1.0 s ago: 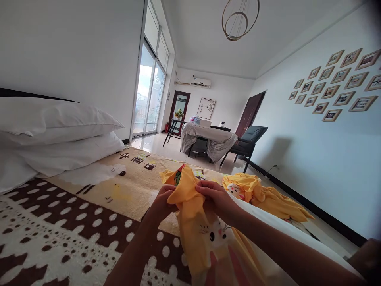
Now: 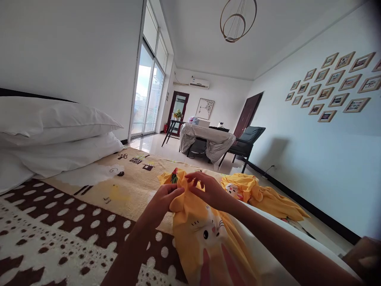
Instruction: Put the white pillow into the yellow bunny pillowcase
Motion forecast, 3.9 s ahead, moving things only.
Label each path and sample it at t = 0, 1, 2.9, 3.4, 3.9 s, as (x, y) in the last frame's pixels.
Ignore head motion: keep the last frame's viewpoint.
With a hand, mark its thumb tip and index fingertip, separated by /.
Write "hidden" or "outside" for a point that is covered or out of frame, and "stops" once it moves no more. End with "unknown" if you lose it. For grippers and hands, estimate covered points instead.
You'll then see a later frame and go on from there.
yellow bunny pillowcase: (205, 236) (200, 224) (193, 227) (182, 223) (190, 223)
left hand: (187, 188)/(188, 196) (172, 193)/(171, 190) unknown
right hand: (190, 188)/(184, 181) (189, 168)/(184, 171) (182, 192)/(184, 197) (163, 182)/(164, 183) (173, 172)/(174, 176)

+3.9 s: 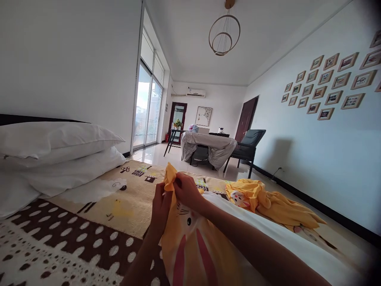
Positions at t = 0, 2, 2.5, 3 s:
yellow bunny pillowcase: (192, 237) (192, 239) (190, 240) (188, 245)
left hand: (169, 188)/(170, 187) (180, 197)/(179, 195) (168, 199)/(170, 190) (173, 198)/(169, 205)
right hand: (172, 184)/(174, 187) (174, 191)/(182, 196) (176, 188)/(182, 194) (173, 193)/(169, 195)

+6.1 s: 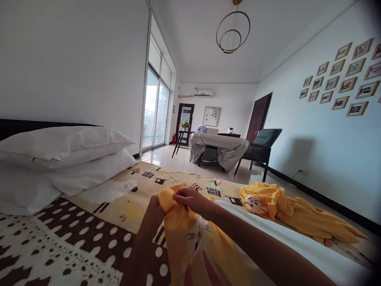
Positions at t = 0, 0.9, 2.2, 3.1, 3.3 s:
yellow bunny pillowcase: (198, 242) (199, 244) (204, 234) (203, 240) (202, 240)
right hand: (171, 198)/(178, 202) (172, 197)/(177, 200) (183, 176)/(180, 175) (179, 190)/(183, 193) (175, 191)/(180, 195)

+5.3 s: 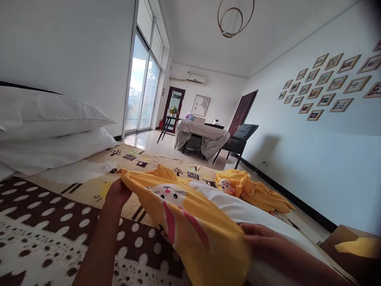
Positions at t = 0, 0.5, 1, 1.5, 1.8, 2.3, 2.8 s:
yellow bunny pillowcase: (189, 224) (185, 211) (187, 216) (186, 215) (184, 223) (179, 223) (179, 223)
left hand: (130, 177)/(133, 170) (129, 176)/(130, 173) (131, 172)/(124, 177) (136, 169)/(136, 174) (147, 171)/(147, 172) (151, 176)/(148, 179) (149, 176)/(147, 173)
right hand: (243, 239)/(230, 238) (185, 182)/(189, 185) (200, 187)/(205, 190) (189, 171)/(189, 175) (147, 175)/(148, 180) (151, 175)/(152, 176) (152, 172)/(155, 173)

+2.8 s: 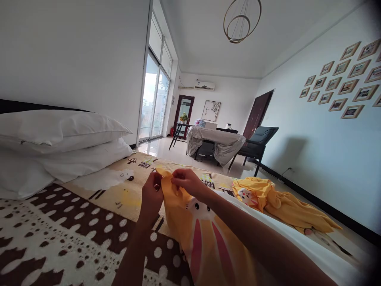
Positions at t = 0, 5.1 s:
yellow bunny pillowcase: (201, 234) (199, 215)
white pillow with black patch: (283, 240) (349, 282)
left hand: (167, 185)/(166, 181) (170, 184)/(165, 190)
right hand: (171, 181)/(173, 182) outside

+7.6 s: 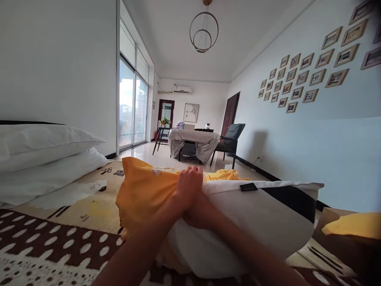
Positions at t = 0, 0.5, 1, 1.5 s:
yellow bunny pillowcase: (149, 195) (146, 194) (155, 206) (152, 205)
white pillow with black patch: (243, 223) (246, 219) (257, 223) (257, 223)
left hand: (197, 178)/(199, 177) (183, 184)/(186, 181) (208, 225)/(211, 218) (108, 178)/(104, 177)

